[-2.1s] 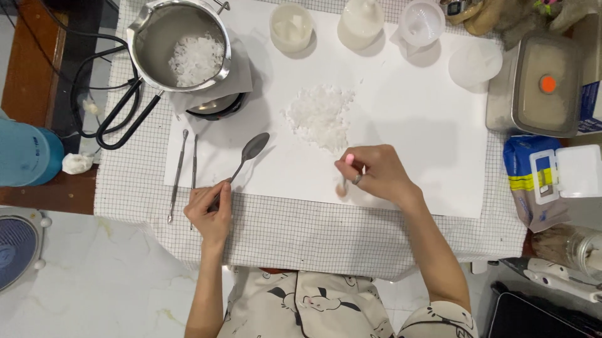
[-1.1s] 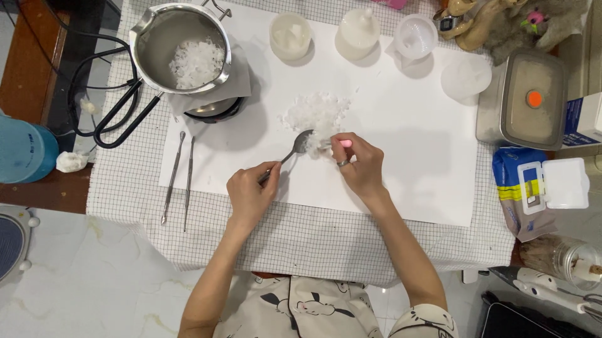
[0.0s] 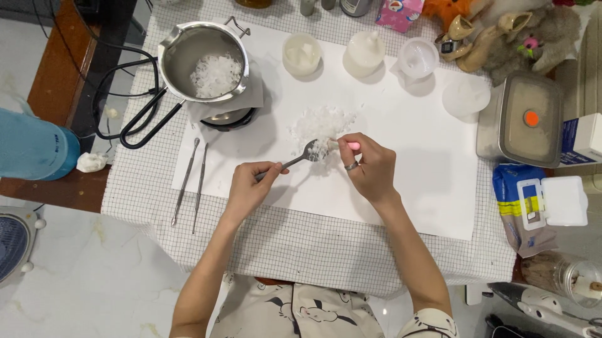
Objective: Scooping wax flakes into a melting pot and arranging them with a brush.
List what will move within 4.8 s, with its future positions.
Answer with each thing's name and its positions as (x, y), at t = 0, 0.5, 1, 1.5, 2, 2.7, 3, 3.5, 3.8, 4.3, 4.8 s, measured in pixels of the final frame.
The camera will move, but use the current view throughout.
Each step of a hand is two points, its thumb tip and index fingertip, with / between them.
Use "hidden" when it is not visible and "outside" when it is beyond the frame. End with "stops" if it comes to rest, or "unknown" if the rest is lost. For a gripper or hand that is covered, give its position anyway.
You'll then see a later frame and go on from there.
metal spoon: (297, 160) (272, 135) (157, 92) (170, 88) (170, 83) (242, 158) (252, 160) (292, 161) (298, 162) (291, 167) (292, 169)
small pink-handled brush: (341, 145) (331, 110) (197, 37) (199, 56) (207, 70) (380, 100) (369, 120) (335, 151) (334, 154) (351, 169) (324, 148)
pile of white wax flakes: (322, 128) (322, 128) (322, 128) (322, 128) (322, 128) (322, 128) (322, 128) (309, 141) (311, 142) (284, 146) (284, 146)
left hand: (278, 168)/(287, 175) (245, 145)/(257, 151) (132, 105)/(156, 113) (153, 106)/(165, 118) (155, 106)/(165, 105) (231, 175)/(233, 174) (244, 173)/(245, 176) (283, 174)/(283, 179) (286, 170)/(288, 177) (278, 176)/(280, 182) (276, 178)/(283, 184)
right hand: (342, 141)/(340, 147) (332, 98)/(332, 115) (184, 29)/(198, 45) (196, 53)/(196, 58) (210, 76)/(209, 73) (382, 91)/(381, 98) (365, 120)/(365, 119) (334, 153)/(331, 151) (333, 153)/(329, 154) (347, 157)/(352, 168) (316, 142)/(320, 146)

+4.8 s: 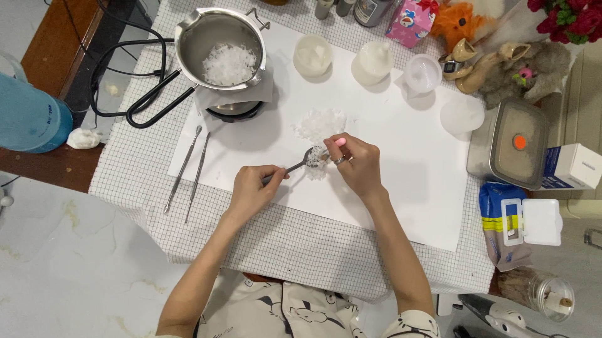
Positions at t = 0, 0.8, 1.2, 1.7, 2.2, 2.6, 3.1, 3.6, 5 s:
metal spoon: (297, 166) (271, 138) (215, 97) (185, 81) (187, 78) (191, 70) (188, 65) (193, 78) (276, 124)
small pink-handled brush: (332, 148) (324, 111) (262, 47) (240, 45) (240, 56) (242, 55) (227, 74) (239, 61) (364, 120)
left hand: (282, 174)/(287, 180) (244, 142)/(253, 152) (184, 108)/(206, 112) (168, 104)/(188, 99) (178, 100)/(188, 90) (184, 104)/(190, 93) (179, 99)/(187, 88) (181, 114)/(188, 101) (262, 146)/(266, 138)
right hand: (326, 141)/(328, 146) (317, 98)/(321, 111) (250, 32)/(260, 47) (236, 41)/(238, 51) (241, 61)/(235, 53) (245, 63)/(236, 53) (232, 87)/(217, 74) (244, 70)/(237, 59) (360, 123)/(361, 117)

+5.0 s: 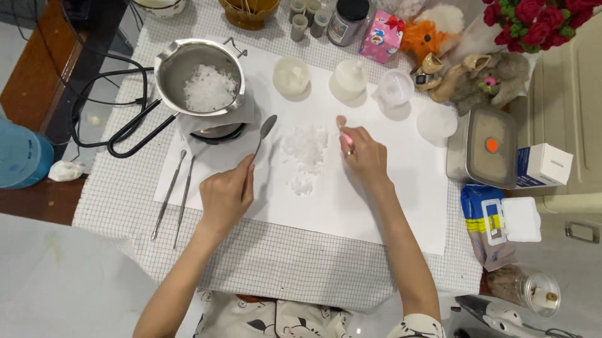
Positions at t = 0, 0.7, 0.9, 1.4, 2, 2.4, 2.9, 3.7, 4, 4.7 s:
metal spoon: (260, 144) (279, 161) (262, 163) (276, 172) (291, 172) (293, 174) (292, 176) (291, 174) (296, 166) (280, 163)
small pink-handled brush: (345, 134) (329, 154) (364, 150) (328, 159) (330, 159) (335, 157) (331, 158) (331, 154) (339, 149) (325, 134)
pile of white wax flakes: (306, 153) (303, 160) (303, 158) (304, 163) (307, 163) (307, 163) (307, 164) (305, 167) (294, 171) (294, 171)
left hand: (248, 166)/(252, 158) (268, 177)/(270, 173) (251, 182)/(254, 178) (264, 189)/(266, 185) (275, 184)/(281, 182) (274, 186)/(282, 183) (274, 187)/(281, 186) (276, 185)/(281, 183) (278, 186)/(283, 179) (256, 175)/(271, 171)
right hand: (341, 137)/(342, 131) (329, 154)/(326, 151) (365, 147)/(362, 147) (324, 156)/(323, 161) (328, 153)/(325, 157) (336, 150)/(331, 156) (327, 154)/(324, 160) (329, 148)/(324, 154) (338, 141)/(333, 147) (323, 123)/(321, 134)

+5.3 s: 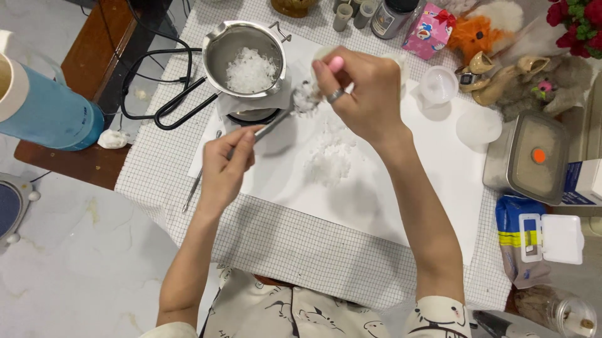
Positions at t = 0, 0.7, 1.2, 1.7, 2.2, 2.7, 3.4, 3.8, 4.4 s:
metal spoon: (276, 121) (216, 82) (222, 83) (217, 79) (216, 82) (233, 111) (284, 151) (287, 159) (288, 160)
small pink-handled brush: (324, 75) (247, 36) (248, 53) (261, 60) (273, 56) (363, 68) (424, 140) (424, 139) (420, 110)
left hand: (252, 134)/(265, 126) (199, 102)/(212, 93) (207, 104)/(216, 93) (202, 105)/(208, 93) (198, 112)/(204, 99) (209, 151)/(218, 133) (265, 175)/(271, 167) (266, 184)/(273, 175) (267, 185)/(274, 177)
right hand: (320, 61)/(320, 78) (243, 35)/(238, 38) (250, 56)/(244, 53) (261, 60)/(258, 60) (277, 58)/(269, 54) (368, 58)/(363, 65) (427, 135)/(424, 140) (429, 134)/(425, 135) (421, 113)/(418, 109)

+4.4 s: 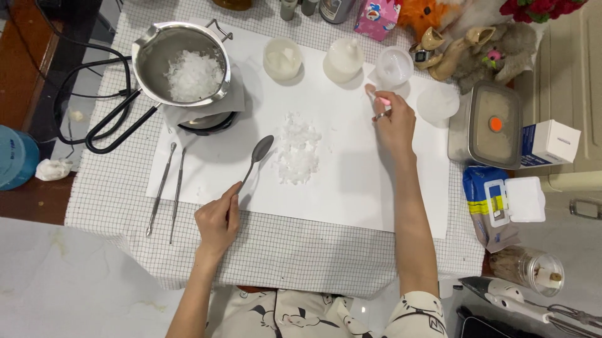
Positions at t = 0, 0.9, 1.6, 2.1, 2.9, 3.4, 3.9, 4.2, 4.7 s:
metal spoon: (251, 166) (252, 167) (254, 184) (255, 189) (270, 185) (269, 185) (276, 177) (265, 168) (267, 165)
small pink-handled brush: (378, 97) (355, 147) (328, 171) (333, 162) (329, 139) (306, 163) (319, 161) (316, 152) (319, 151)
left hand: (233, 196)/(239, 186) (233, 195)/(241, 185) (236, 207)/(244, 200) (237, 211)/(243, 205) (252, 204)/(262, 198) (254, 202)/(264, 196) (254, 193)/(268, 188) (242, 180)/(257, 175) (242, 177)/(258, 172)
right hand: (379, 99)/(376, 96) (353, 143)/(353, 146) (322, 164)/(322, 169) (331, 163)/(331, 161) (330, 138)/(328, 136) (306, 165)/(304, 162) (319, 166)/(317, 160) (316, 157)/(314, 151) (320, 156)/(317, 150)

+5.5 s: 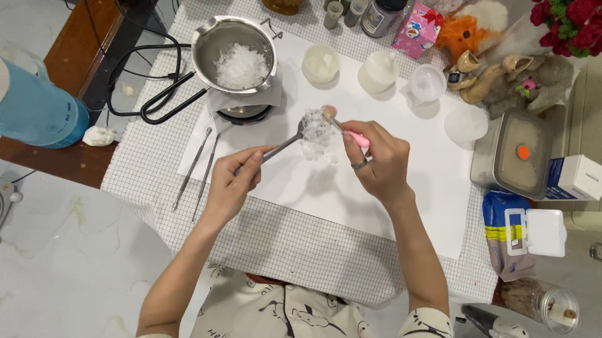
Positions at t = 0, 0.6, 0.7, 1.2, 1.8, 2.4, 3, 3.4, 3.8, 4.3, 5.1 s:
metal spoon: (287, 143) (197, 74) (194, 81) (198, 69) (201, 68) (201, 75) (202, 82) (208, 137) (225, 161) stops
small pink-handled brush: (345, 130) (250, 42) (259, 39) (254, 72) (250, 71) (262, 70) (250, 72) (252, 155) (289, 153) (286, 148) (345, 117)
left hand: (259, 154)/(277, 149) (176, 82)/(198, 76) (172, 83)/(188, 72) (191, 93)/(196, 79) (197, 97)/(199, 78) (191, 106)/(198, 90) (196, 120)/(203, 101) (202, 183)/(209, 166) (218, 200)/(226, 188) (220, 200)/(228, 187) (221, 196)/(230, 186)
right hand: (345, 133)/(342, 129) (254, 48)/(247, 43) (263, 42)/(256, 39) (257, 73)/(252, 68) (255, 80)/(246, 67) (269, 78)/(261, 65) (256, 81)/(249, 66) (255, 168)/(251, 162) (282, 160)/(286, 155) (280, 159)/(281, 150) (347, 117)/(343, 117)

